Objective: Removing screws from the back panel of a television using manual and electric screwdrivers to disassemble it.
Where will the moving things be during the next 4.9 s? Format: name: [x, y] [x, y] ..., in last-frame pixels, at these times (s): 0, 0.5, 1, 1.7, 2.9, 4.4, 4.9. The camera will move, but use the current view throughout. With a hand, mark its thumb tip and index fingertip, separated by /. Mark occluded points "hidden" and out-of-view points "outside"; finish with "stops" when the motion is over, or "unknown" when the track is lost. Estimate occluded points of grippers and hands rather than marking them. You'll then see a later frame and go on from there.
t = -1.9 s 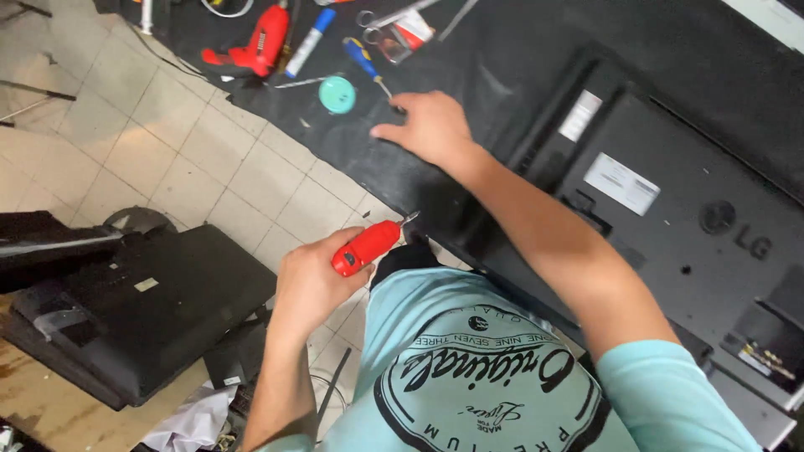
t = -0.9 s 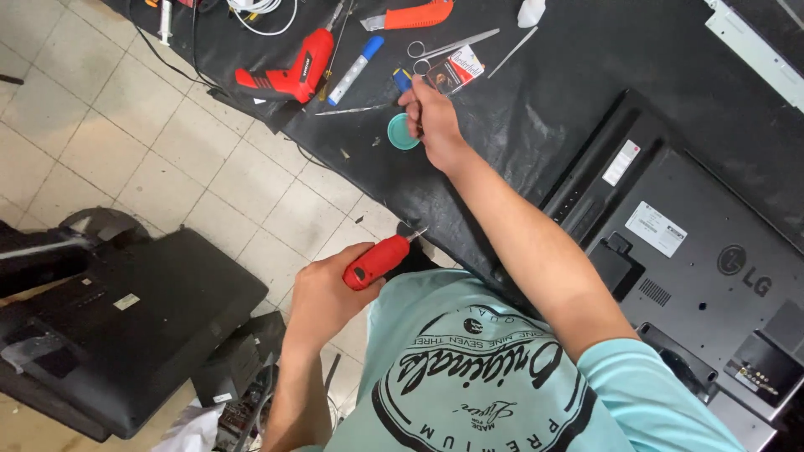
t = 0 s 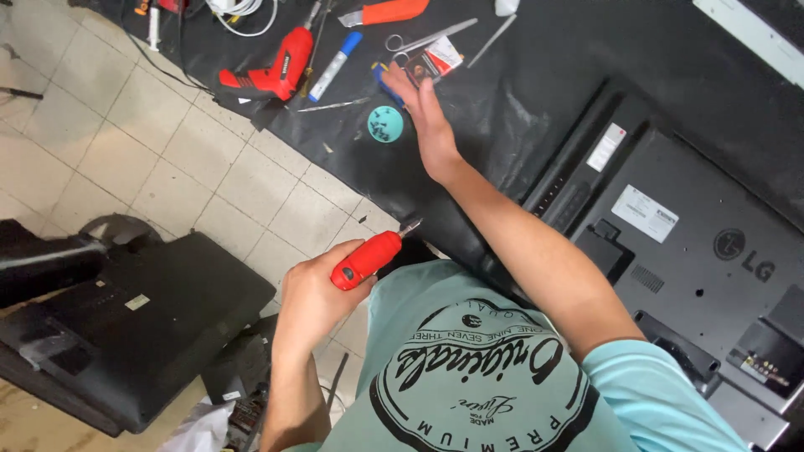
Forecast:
red electric screwdriver: [368, 259] [556, 282] [708, 306] [724, 310] [720, 301] [744, 312] [728, 308]
left hand: [362, 283]/[372, 255] [549, 305]/[559, 263] [699, 325]/[691, 297] [702, 315]/[708, 310] [698, 304]/[703, 294] [723, 316]/[727, 309] [707, 304]/[712, 301]
right hand: [427, 85]/[384, 74] [616, 311]/[591, 325] [757, 419]/[729, 420] [776, 423]/[725, 402] [792, 430]/[735, 401] [736, 362]/[744, 353] [726, 379]/[727, 374]

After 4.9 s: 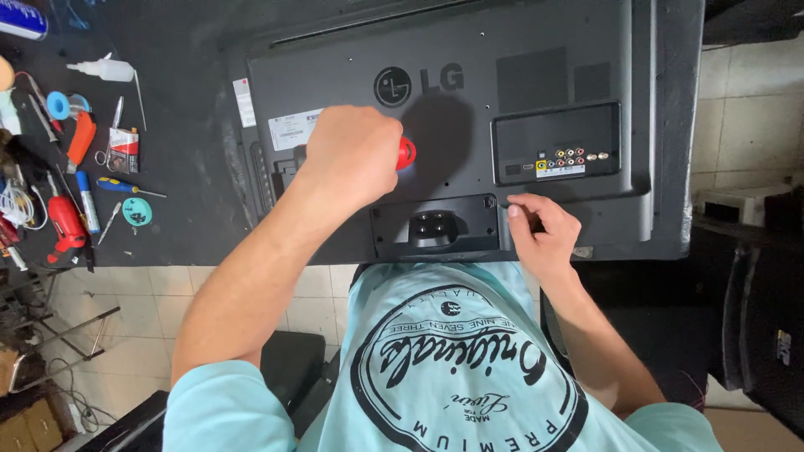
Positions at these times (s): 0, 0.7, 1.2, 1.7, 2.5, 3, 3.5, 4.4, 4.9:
red electric screwdriver: [403, 154] [363, 165] [359, 194] [391, 158] [380, 162] [391, 150] [376, 152] [385, 146] [373, 175]
left hand: [375, 169]/[375, 163] [339, 198]/[341, 159] [328, 234]/[342, 183] [364, 186]/[383, 150] [354, 188]/[376, 146] [376, 174]/[389, 146] [362, 179]/[377, 140] [371, 171]/[377, 150] [360, 225]/[359, 161]
right hand: [516, 203]/[510, 198] [466, 182]/[467, 170] [514, 201]/[503, 204] [505, 201]/[498, 204] [497, 198]/[492, 200] [497, 194]/[492, 194] [496, 194]/[491, 195] [497, 193]/[492, 192] [468, 179]/[444, 174]

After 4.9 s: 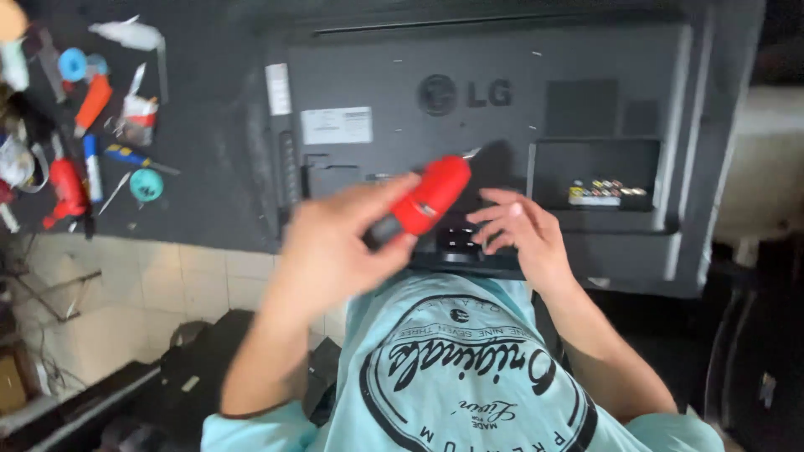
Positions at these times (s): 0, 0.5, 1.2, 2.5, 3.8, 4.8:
red electric screwdriver: [430, 197] [460, 219] [523, 281] [593, 238] [342, 256] [325, 264]
blue and yellow manual screwdriver: [138, 159] [138, 159] [167, 134] [392, 168] [65, 209] [111, 196]
left hand: [407, 244]/[420, 182] [167, 178]/[170, 175] [157, 127]/[139, 119] [397, 178]/[387, 159] [73, 215]/[61, 216] [111, 200]/[103, 203]
right hand: [511, 205]/[483, 195] [484, 190]/[452, 184] [571, 267]/[537, 241] [638, 216]/[588, 197] [352, 247]/[347, 228] [337, 243]/[328, 227]

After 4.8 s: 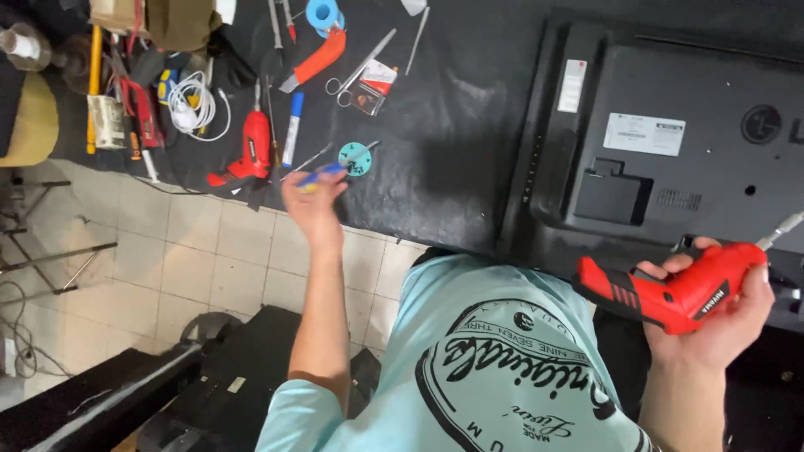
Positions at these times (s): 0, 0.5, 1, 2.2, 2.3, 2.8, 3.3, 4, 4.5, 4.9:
red electric screwdriver: [697, 290] [572, 284] [632, 279] outside outside outside outside outside outside outside
blue and yellow manual screwdriver: [330, 169] [429, 135] stops
left hand: [328, 174]/[310, 176] [488, 191]/[477, 178] [639, 311]/[637, 253] outside outside outside outside outside outside outside
right hand: [760, 271]/[704, 250] [603, 258]/[570, 242] [715, 311]/[665, 280] [803, 280]/outside [803, 279]/outside [802, 272]/outside [799, 276]/outside [794, 277]/outside [789, 277]/outside [787, 275]/outside

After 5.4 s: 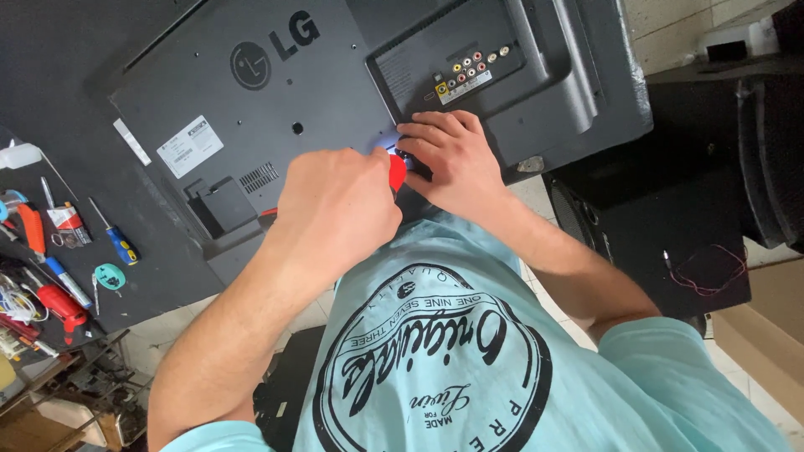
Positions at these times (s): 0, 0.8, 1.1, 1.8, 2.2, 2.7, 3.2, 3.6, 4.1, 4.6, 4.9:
red electric screwdriver: [394, 173] [375, 199] [367, 206] [383, 185] [374, 190] [380, 183] [399, 213] [402, 209] [313, 234] [305, 218] [315, 200]
left hand: [370, 192]/[370, 166] [361, 222]/[349, 200] [359, 233]/[345, 206] [365, 205]/[352, 202] [359, 210]/[344, 202] [370, 209]/[357, 195] [378, 237]/[368, 228] [370, 231]/[369, 231] [390, 218]/[397, 229] [399, 202]/[388, 226] [420, 196]/[407, 210]
right hand: [400, 171]/[400, 149] [396, 174]/[401, 152] [398, 174]/[405, 156] [411, 178]/[393, 130] [406, 176]/[398, 144] [403, 179]/[403, 144] [420, 147]/[404, 144] [423, 145]/[407, 145] [425, 144]/[407, 146] [421, 183]/[417, 171] [416, 187]/[425, 167]

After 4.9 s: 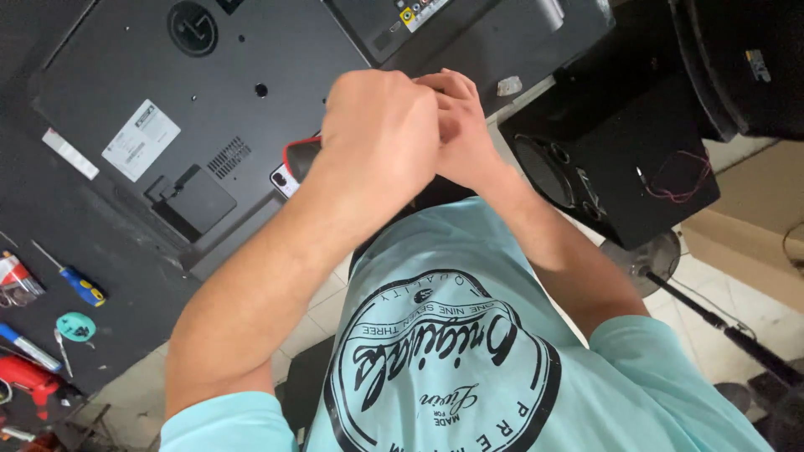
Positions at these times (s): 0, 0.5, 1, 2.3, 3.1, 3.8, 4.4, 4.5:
red electric screwdriver: [301, 156] [322, 196] [312, 204] [412, 123] [264, 261] [288, 232] [291, 225] [291, 224]
left hand: [413, 126]/[402, 145] [416, 134]/[408, 154] [396, 133]/[398, 160] [384, 134]/[389, 163] [278, 277]/[261, 264] [298, 255]/[279, 261] stops

